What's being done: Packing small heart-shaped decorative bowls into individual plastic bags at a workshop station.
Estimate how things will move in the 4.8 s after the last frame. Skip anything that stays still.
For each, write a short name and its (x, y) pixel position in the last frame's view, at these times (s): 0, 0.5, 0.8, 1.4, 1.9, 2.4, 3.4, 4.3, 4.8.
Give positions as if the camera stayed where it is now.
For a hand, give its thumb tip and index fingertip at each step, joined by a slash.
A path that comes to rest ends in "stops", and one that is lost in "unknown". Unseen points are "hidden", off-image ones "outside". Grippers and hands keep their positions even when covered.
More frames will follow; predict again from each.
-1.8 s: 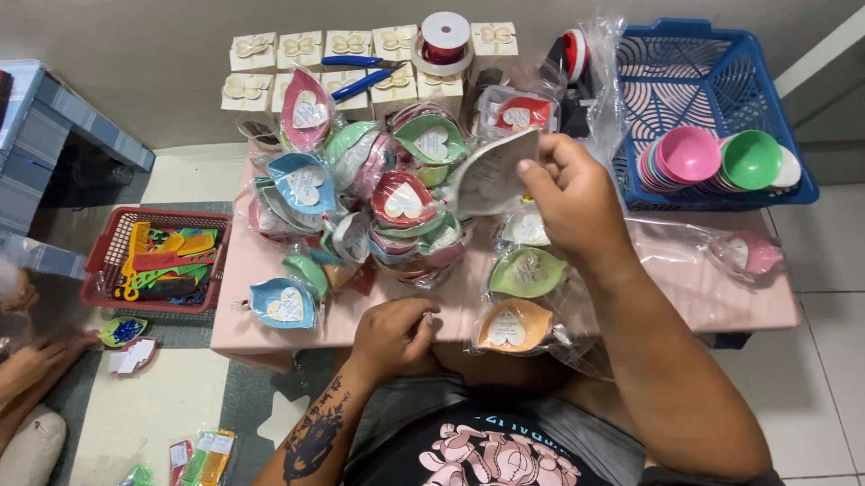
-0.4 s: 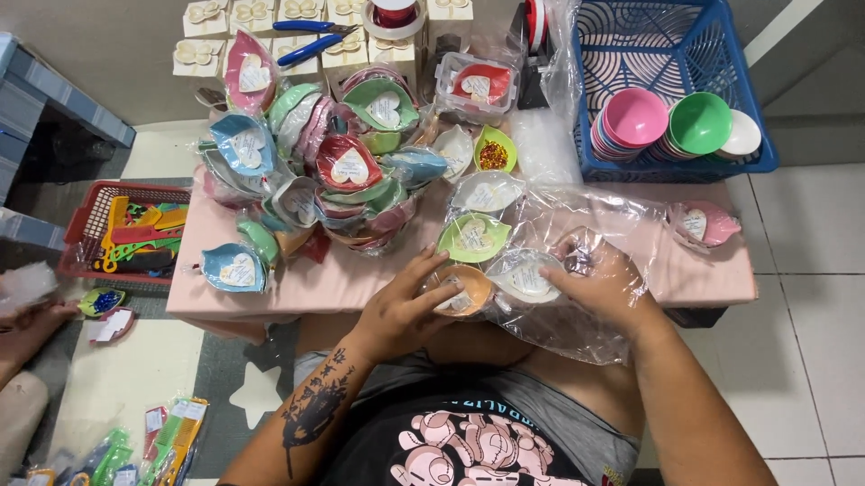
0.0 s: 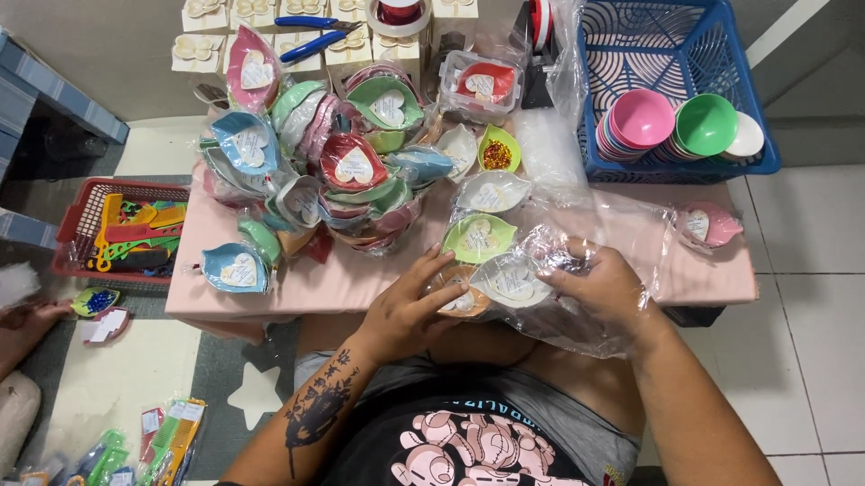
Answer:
wrapped grey-white leaf-shaped bowl: (512, 281) (494, 282) (485, 280) (490, 280) (474, 285) (467, 287) (457, 285) (458, 290) (469, 285)
large clear plastic bag: (570, 270) (565, 272) (560, 268) (557, 257) (554, 251) (538, 251) (541, 250) (541, 249) (549, 247)
left hand: (461, 313)/(467, 286) (477, 318)/(483, 285) (483, 302)/(491, 274) (488, 300)/(494, 270) (464, 316)/(452, 255) (461, 315)/(447, 256) (464, 313)/(449, 252) (463, 315)/(454, 259) (472, 303)/(464, 251)
right hand: (533, 280)/(546, 274) (519, 280)/(528, 267) (519, 261)/(522, 257) (530, 293)/(537, 289) (563, 265)/(560, 262) (507, 282)/(508, 276) (532, 266)/(524, 268) (487, 283)/(490, 265) (533, 276)/(522, 263)

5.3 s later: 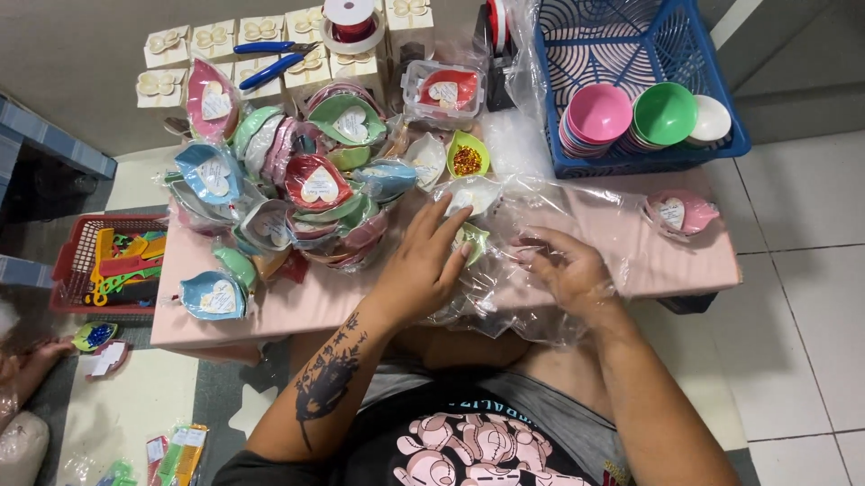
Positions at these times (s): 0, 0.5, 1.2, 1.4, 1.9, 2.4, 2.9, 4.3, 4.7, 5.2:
large clear plastic bag: (541, 257) (530, 261) (526, 263) (525, 260) (521, 263) (525, 267) (523, 268) (524, 269) (529, 271) (532, 268)
left hand: (468, 249)/(470, 208) (482, 247)/(482, 202) (490, 244)/(488, 200) (486, 239)/(490, 196) (480, 234)/(494, 198) (479, 236)/(493, 197) (481, 240)/(493, 200) (487, 240)/(493, 199) (503, 244)/(499, 204) (502, 247)/(495, 198)
right hand: (530, 257)/(529, 226) (487, 257)/(483, 234) (525, 247)/(523, 210) (538, 265)/(534, 246) (527, 282)/(515, 256) (511, 300)/(494, 284) (493, 307)/(480, 276) (499, 303)/(492, 287) (527, 270)/(518, 237) (567, 228)/(590, 188)

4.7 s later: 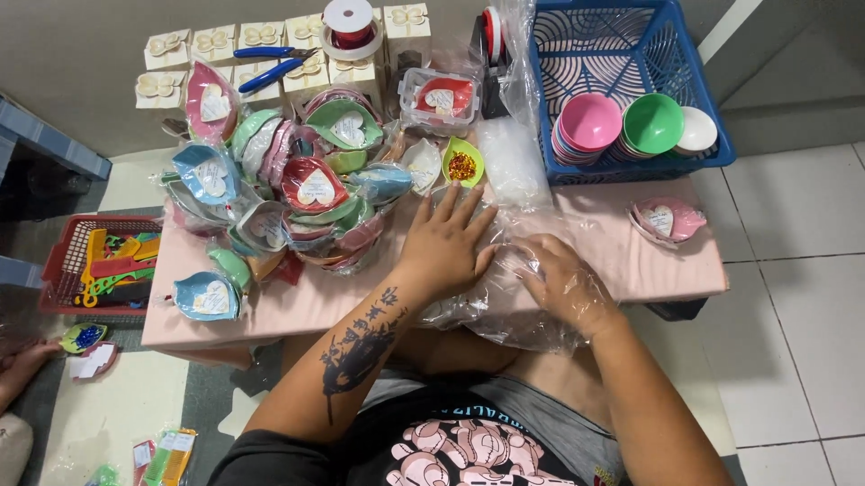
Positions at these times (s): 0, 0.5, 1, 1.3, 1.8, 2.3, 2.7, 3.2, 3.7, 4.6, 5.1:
large clear plastic bag: (520, 274) (523, 274) (533, 275) (527, 280) (534, 287) (532, 282) (519, 278) stops
left hand: (496, 246)/(491, 207) (494, 249)/(488, 202) (480, 298)/(473, 242) (479, 305)/(474, 251) (473, 309)/(472, 254) (475, 307)/(478, 255) (495, 258)/(479, 204) (491, 255)/(478, 206) (495, 275)/(476, 220) (494, 275)/(475, 218) (495, 252)/(467, 200)
right hand: (519, 273)/(510, 241) (558, 232)/(580, 194) (553, 265)/(543, 232) (506, 252)/(502, 215) (489, 235)/(502, 217) (496, 239)/(496, 213) (493, 236)/(488, 211) (492, 243)/(490, 213) (493, 243)/(488, 213) (497, 247)/(488, 201) (490, 245)/(485, 204)

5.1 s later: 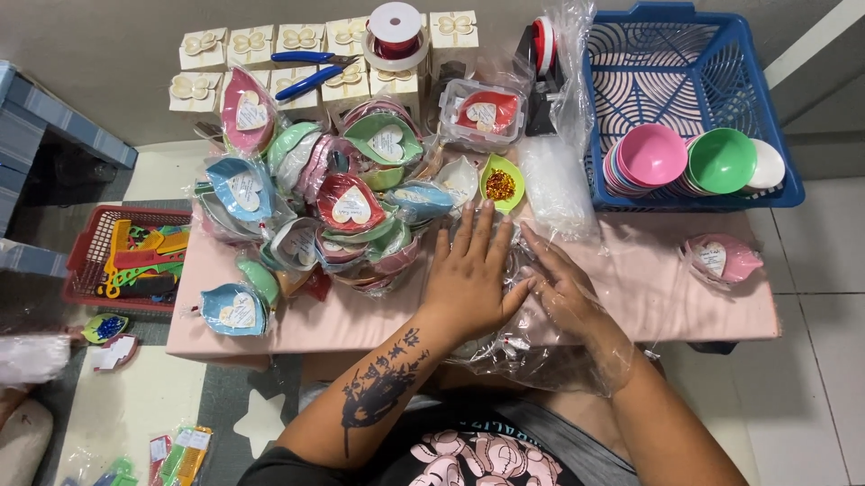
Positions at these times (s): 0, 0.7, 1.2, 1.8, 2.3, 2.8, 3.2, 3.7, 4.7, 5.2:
large clear plastic bag: (543, 304) (555, 301) (579, 298) (558, 301) stops
wrapped blue leaf-shaped bowl: (234, 309) (234, 309) (234, 309) (234, 309) (236, 336) (309, 375) (420, 367) (458, 369) (575, 198) (521, 181)
left hand: (533, 281)/(504, 221) (531, 285)/(505, 225) (470, 331)/(466, 282) (222, 349)/(153, 336) (214, 338)/(169, 307) (292, 366)/(265, 337) (400, 353)/(395, 318) (427, 358)/(419, 327) (385, 338)/(398, 323) (396, 336)/(404, 321)
right hand: (524, 270)/(522, 226) (546, 269)/(540, 229) (691, 336)/(693, 305) (572, 387)/(572, 376) (539, 384)/(530, 364) (534, 389)/(524, 382) (506, 427)/(508, 398) (479, 428)/(495, 364) (600, 201)/(594, 157) (536, 156)/(534, 146)

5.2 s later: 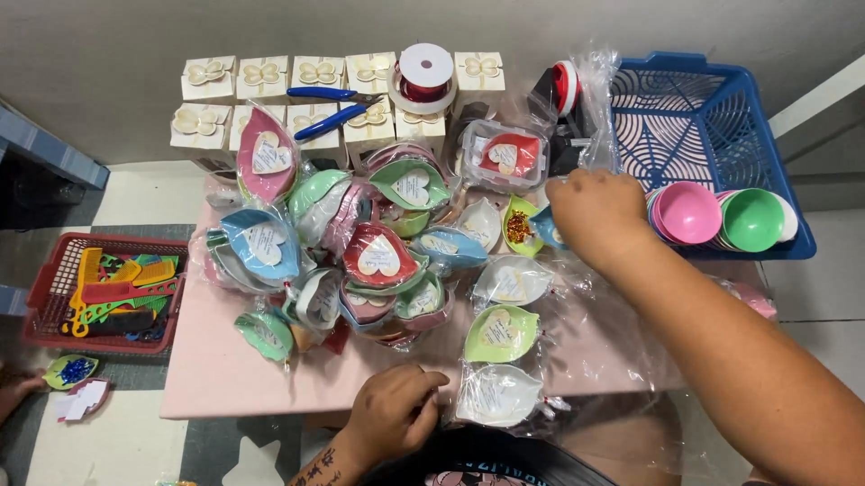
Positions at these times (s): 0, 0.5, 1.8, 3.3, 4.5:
large clear plastic bag: (581, 344) (581, 344) (581, 344) (599, 356) (580, 349)
wrapped white leaf-shaped bowl: (480, 224) (480, 224) (574, 251) (578, 309) (554, 288)
left hand: (433, 398)/(442, 383) (435, 397)/(443, 380) (444, 392)/(448, 381) (540, 351)/(545, 297) (547, 272)/(551, 255)
right hand: (570, 206)/(567, 194) (507, 207)/(496, 201) (637, 248)/(640, 241) (609, 334)/(602, 278) (563, 313)/(573, 276)

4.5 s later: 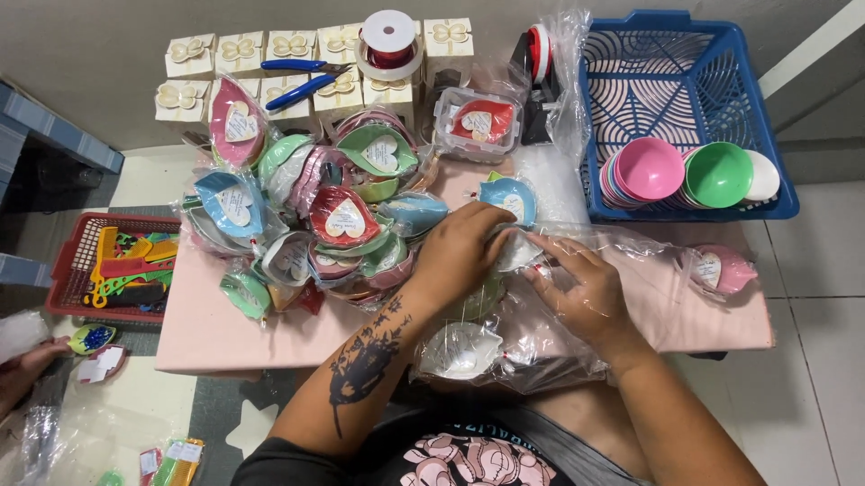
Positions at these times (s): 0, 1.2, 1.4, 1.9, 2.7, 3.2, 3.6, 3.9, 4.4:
wrapped white leaf-shaped bowl: (514, 248) (487, 245) (485, 246) (480, 244) (485, 244) hidden hidden hidden hidden
left hand: (508, 234)/(513, 217) (460, 324)/(464, 278) (456, 323)/(458, 272) (451, 320)/(451, 265) (479, 313)/(494, 266) (516, 282)/(507, 221) (517, 293)/(519, 230) stops
right hand: (521, 273)/(529, 235) (524, 269)/(530, 236) (520, 263)/(523, 255) (513, 263)/(509, 254) (501, 269)/(495, 259) (507, 268)/(513, 237) (525, 269)/(536, 243) (525, 257)/(524, 247) (524, 263)/(529, 249)

